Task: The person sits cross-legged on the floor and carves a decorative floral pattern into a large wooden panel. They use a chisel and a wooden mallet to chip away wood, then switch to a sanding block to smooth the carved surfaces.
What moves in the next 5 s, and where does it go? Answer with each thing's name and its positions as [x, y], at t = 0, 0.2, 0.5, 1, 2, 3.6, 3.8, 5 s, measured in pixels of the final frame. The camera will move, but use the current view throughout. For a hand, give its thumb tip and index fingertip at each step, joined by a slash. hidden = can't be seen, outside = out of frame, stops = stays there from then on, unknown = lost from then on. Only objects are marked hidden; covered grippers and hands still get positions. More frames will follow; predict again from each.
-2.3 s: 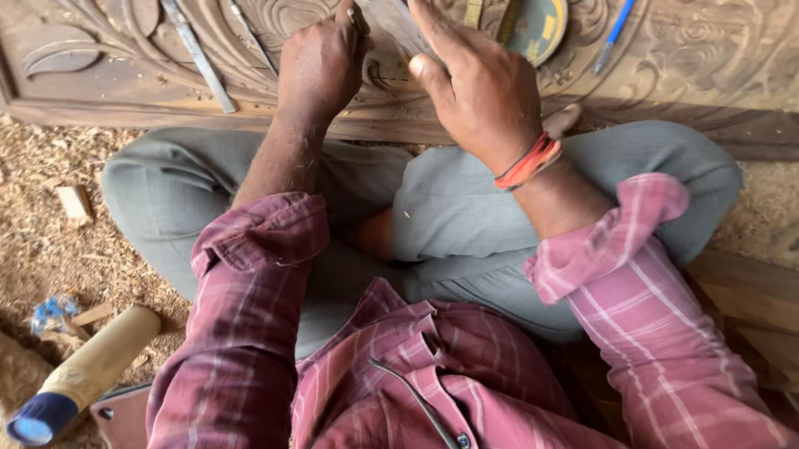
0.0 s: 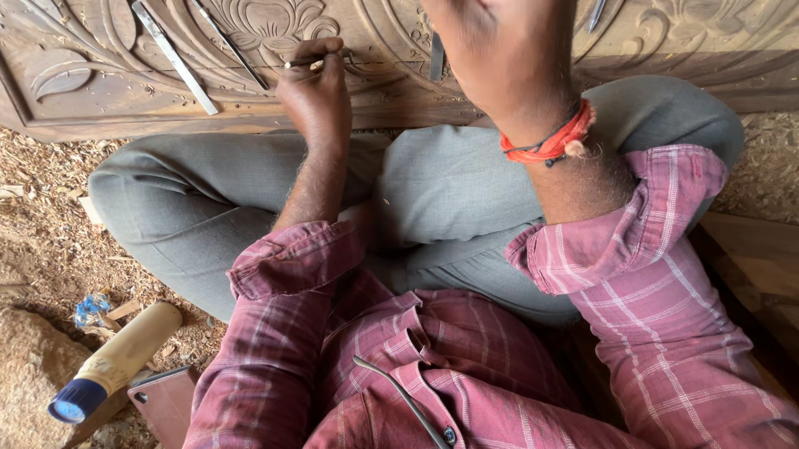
dark wooden mallet stick: hidden hidden [262, 23] [288, 76] outside outside stops
narrow metal chisel: [310, 59] [321, 62] hidden hidden [137, 35] hidden hidden [93, 101]
grey and yellow sanding disc: outside outside outside outside outside [371, 95] [387, 79] [387, 110]
left hand: [335, 47]/[337, 42] [344, 49]/[346, 49] [349, 55]/[352, 46] [359, 83]/[356, 77] [187, 54]/[189, 52] [233, 14]/[230, 9] [238, 19]/[233, 6] outside

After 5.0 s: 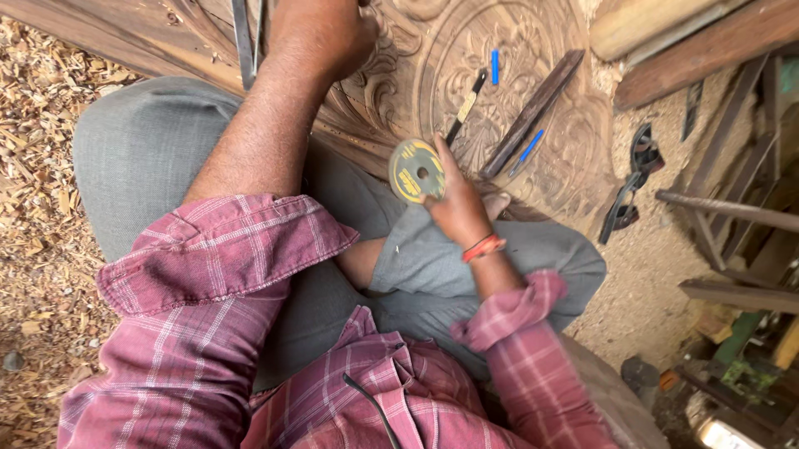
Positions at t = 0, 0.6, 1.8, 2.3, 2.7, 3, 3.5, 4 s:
grey and yellow sanding disc: [416, 171] [433, 63] [418, 69] [410, 97] [420, 62] [403, 90] [410, 31] [399, 27]
left hand: [374, 23]/[357, 7] [363, 26]/[361, 16] [376, 22]/[382, 14] unknown
right hand: [421, 193]/[436, 133] [436, 103]/[450, 65] [412, 98]/[438, 77] [417, 139]/[428, 111] [410, 108]/[435, 79] [404, 127]/[423, 102] [410, 100]/[432, 67] [408, 73]/[426, 47]

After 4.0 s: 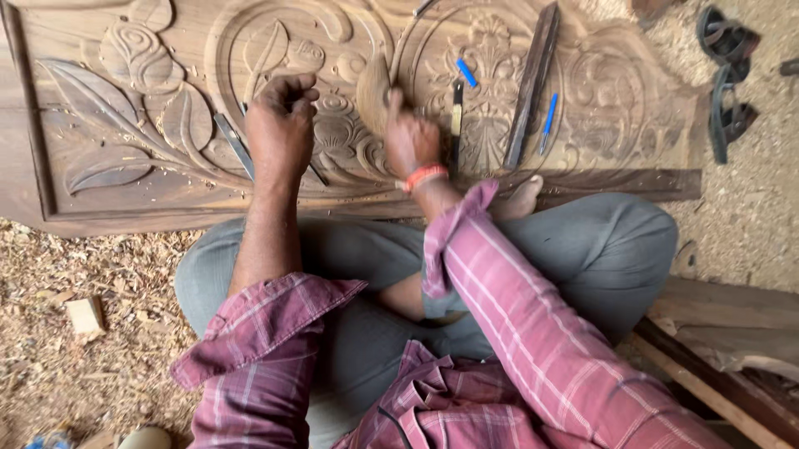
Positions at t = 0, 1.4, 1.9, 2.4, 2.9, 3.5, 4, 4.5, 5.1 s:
grey and yellow sanding disc: [373, 94] [401, 151] [382, 92] [395, 144] [348, 90] [314, 60] [321, 43] [323, 36] [326, 32]
left hand: [304, 102]/[309, 83] [300, 105]/[307, 84] [303, 111]/[310, 94] [378, 145]/[351, 128] [347, 120]/[366, 87] [348, 95]/[354, 65] [343, 95]/[366, 70] [338, 85]/[364, 71] [342, 83]/[355, 71]
right hand: [399, 121]/[403, 94] [419, 170]/[423, 149] [390, 123]/[402, 104] [407, 183]/[412, 182] [495, 66]/[503, 34] [497, 76]/[509, 46] [499, 78]/[508, 47] [503, 79]/[514, 49] [494, 76]/[505, 45]

